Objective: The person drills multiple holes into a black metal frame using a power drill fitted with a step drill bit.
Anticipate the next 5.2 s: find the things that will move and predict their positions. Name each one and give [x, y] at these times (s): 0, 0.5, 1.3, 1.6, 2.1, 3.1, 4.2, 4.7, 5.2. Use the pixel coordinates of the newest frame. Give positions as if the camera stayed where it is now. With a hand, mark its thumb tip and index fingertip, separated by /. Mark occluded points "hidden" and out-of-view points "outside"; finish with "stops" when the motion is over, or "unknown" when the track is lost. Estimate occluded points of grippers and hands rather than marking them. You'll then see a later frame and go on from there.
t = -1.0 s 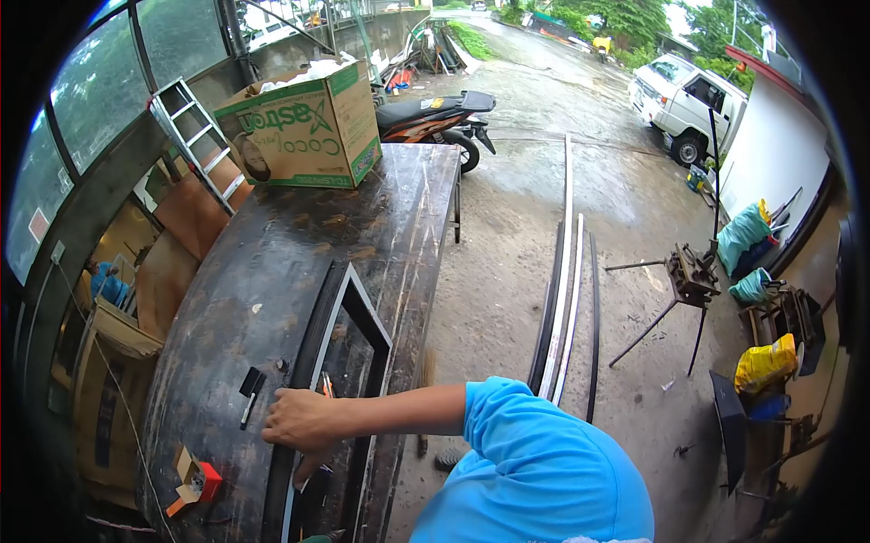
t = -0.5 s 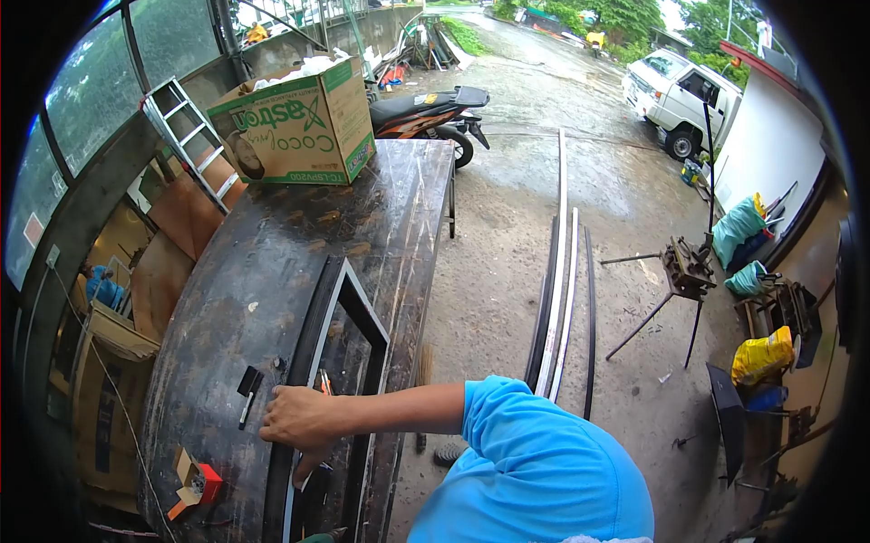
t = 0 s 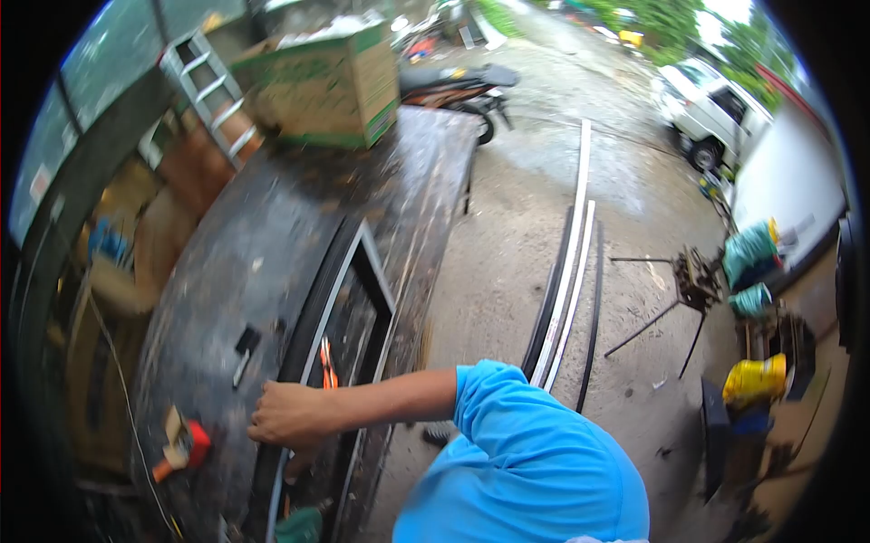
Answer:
green power drill: [299, 525] outside [300, 541] [296, 537] [295, 523] [298, 532] [300, 527] outside outside
left hand: outside/[272, 540] outside outside/[281, 539] [310, 536]/[300, 530] [315, 530]/[294, 529] [308, 531]/[303, 538] [317, 542]/[287, 525] outside outside
right hand: [295, 463]/[272, 423] [260, 499]/[254, 458] [262, 508]/[268, 461] [269, 503]/[253, 463] [265, 503]/[257, 468] [273, 503]/[257, 465] [267, 502]/[249, 463] [263, 512]/[250, 476] [260, 498]/[248, 469]

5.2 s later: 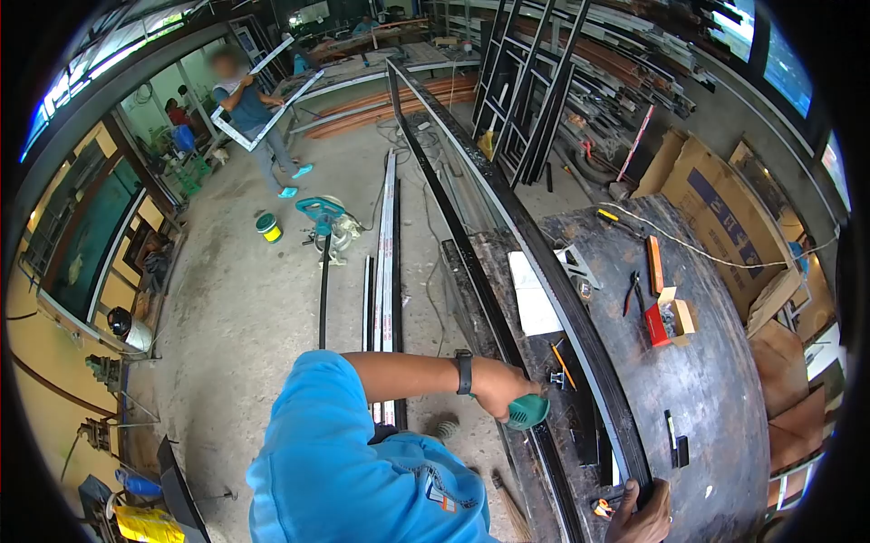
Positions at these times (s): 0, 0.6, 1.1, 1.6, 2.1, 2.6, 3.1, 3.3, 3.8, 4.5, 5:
green power drill: [525, 410] [532, 425] [519, 406] [561, 414] [564, 419] [579, 425] stops
left hand: [503, 418]/[538, 394] [506, 431]/[542, 415] [495, 416]/[534, 391] [541, 423]/[574, 391] [545, 430]/[577, 396] [567, 433]/[583, 413] [566, 433]/[586, 406] [565, 433]/[594, 405] [565, 433]/[595, 405] [567, 435]/[594, 405] [571, 441]/[572, 425]
right hand: [633, 481]/[651, 484] [656, 502]/[668, 501] [619, 482]/[647, 473] [638, 463]/[658, 477] [640, 466]/[655, 485] [638, 471]/[650, 481] [644, 474]/[651, 490] [646, 473]/[652, 488] [652, 475]/[657, 489] [647, 471]/[653, 488] [640, 482]/[652, 489]

